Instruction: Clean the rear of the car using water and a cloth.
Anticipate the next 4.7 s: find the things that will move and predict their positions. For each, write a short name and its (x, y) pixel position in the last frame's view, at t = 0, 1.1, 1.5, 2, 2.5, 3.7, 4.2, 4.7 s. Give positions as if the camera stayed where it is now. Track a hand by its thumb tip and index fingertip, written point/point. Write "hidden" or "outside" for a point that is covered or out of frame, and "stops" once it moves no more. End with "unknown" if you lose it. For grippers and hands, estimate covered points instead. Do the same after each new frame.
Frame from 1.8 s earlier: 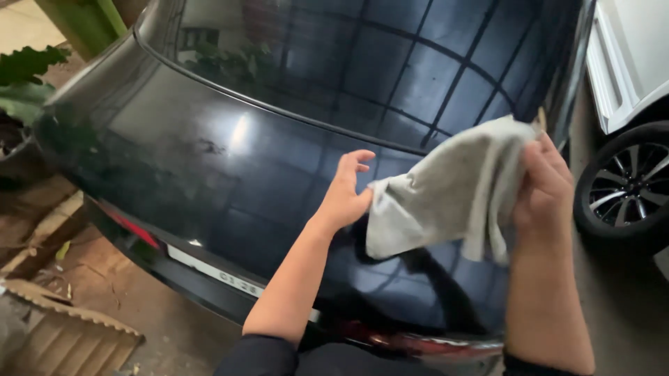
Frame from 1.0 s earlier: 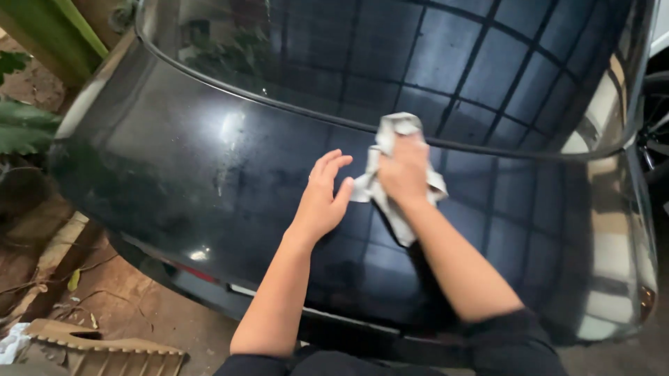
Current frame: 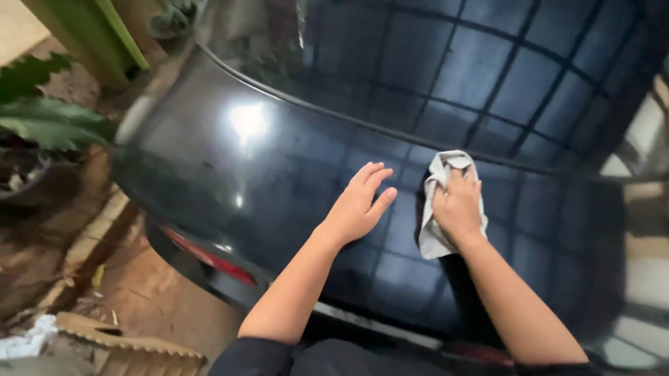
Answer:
light gray cloth: (447, 203) (171, 119) (186, 152) (345, 218) (380, 211) (193, 195) (284, 247) (400, 280)
left hand: (391, 195)/(388, 173) (132, 136)/(124, 121) (165, 153)/(166, 141) (315, 198)/(326, 191) (307, 185)/(310, 170) (140, 172)/(141, 159) (272, 202)/(283, 195) (401, 258)/(409, 245)
right hand: (432, 187)/(437, 172) (142, 122)/(147, 117) (191, 171)/(193, 168) (354, 219)/(343, 212) (360, 198)/(362, 170) (167, 212)/(157, 204) (281, 270)/(262, 272) (402, 298)/(378, 294)

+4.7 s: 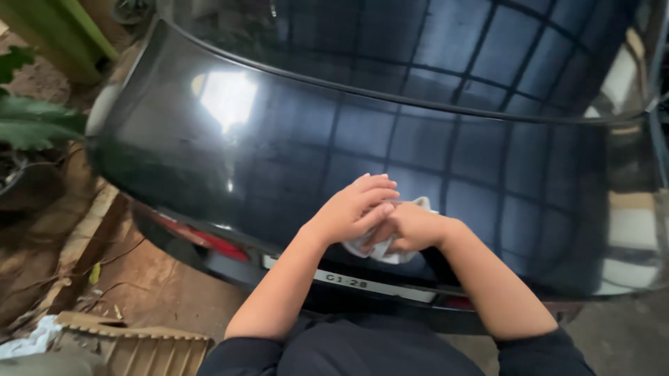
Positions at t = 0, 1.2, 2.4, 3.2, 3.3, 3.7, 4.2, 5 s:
light gray cloth: (389, 234) (474, 181) (350, 28) (455, 27) (443, 11) outside (250, 31) (291, 41)
left hand: (386, 209)/(394, 197) (405, 203)/(395, 172) (292, 61)/(286, 39) (281, 26)/(272, 3) (280, 24)/(271, 2) (260, 22)/(250, 3) (218, 13)/(214, 8) outside
right hand: (392, 251)/(368, 250) (464, 177)/(456, 164) (346, 17)/(351, 14) outside outside outside (245, 3)/(245, 4) (310, 83)/(310, 51)

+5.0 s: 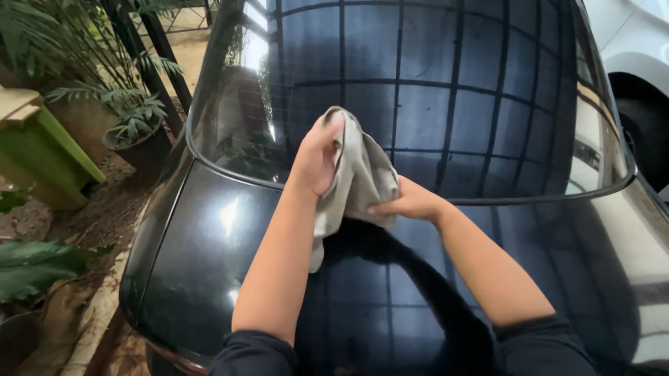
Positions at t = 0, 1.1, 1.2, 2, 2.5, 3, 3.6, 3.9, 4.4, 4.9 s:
light gray cloth: (353, 178) (444, 104) (457, 98) (248, 147) (329, 94) (227, 149) (306, 185) (419, 188) (431, 138) (332, 214)
left hand: (333, 120)/(343, 118) (341, 118)/(341, 116) (335, 114)/(335, 112) (207, 143)/(207, 143) (204, 148)/(207, 152) (187, 161)/(187, 162) (253, 163)/(256, 163) (302, 155)/(304, 155) (329, 144)/(329, 142) (316, 163)/(316, 163)
right hand: (375, 211)/(363, 179) (442, 82)/(465, 74) (456, 74)/(478, 68) (237, 175)/(238, 171) (310, 75)/(323, 54) (204, 160)/(201, 147) (302, 206)/(280, 189) (423, 191)/(413, 179) (423, 126)/(432, 104) (328, 216)/(317, 204)

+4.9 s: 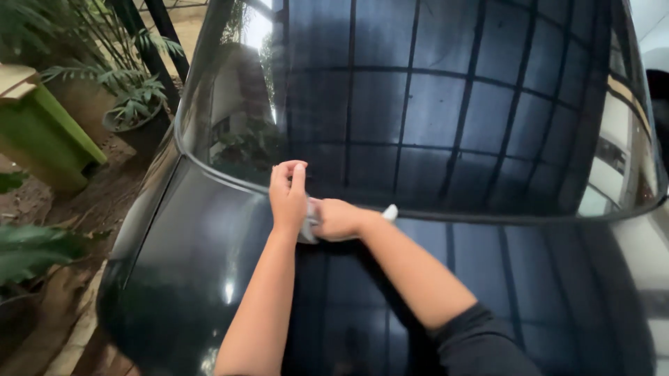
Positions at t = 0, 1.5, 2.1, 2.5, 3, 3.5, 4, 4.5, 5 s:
light gray cloth: (319, 221) (555, 149) (602, 108) (542, 40) (457, 115) (557, 104) (469, 124) (477, 212) (497, 222)
left hand: (301, 165)/(303, 164) (474, 171)/(471, 164) (471, 141)/(471, 137) (463, 119)/(464, 115) (424, 119)/(423, 113) (445, 121)/(445, 118) (423, 130)/(422, 128) (428, 169)/(429, 171) (462, 204)/(463, 189)
right hand: (315, 224)/(302, 210) (495, 162)/(532, 124) (575, 84)/(608, 64) (510, 33)/(539, 4) (460, 101)/(477, 84) (539, 102)/(582, 71) (459, 124)/(471, 90) (484, 209)/(478, 185) (543, 218)/(533, 217)

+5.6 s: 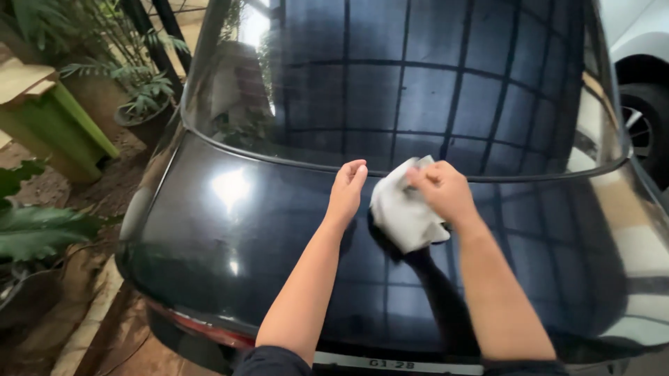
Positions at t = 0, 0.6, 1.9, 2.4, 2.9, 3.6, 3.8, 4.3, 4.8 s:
light gray cloth: (406, 207) (317, 192) (605, 254) (637, 228) (629, 203) outside outside outside (664, 178)
left hand: (363, 167)/(365, 162) (273, 204)/(273, 198) (582, 247)/(581, 244) (614, 220)/(611, 213) (600, 196)/(598, 191) outside outside outside/(652, 170) outside/(662, 197)
right hand: (422, 168)/(423, 169) (292, 212)/(299, 189) (608, 260)/(611, 243) (612, 252)/(628, 213) (603, 203)/(615, 184) outside outside outside (661, 186)/(651, 153)

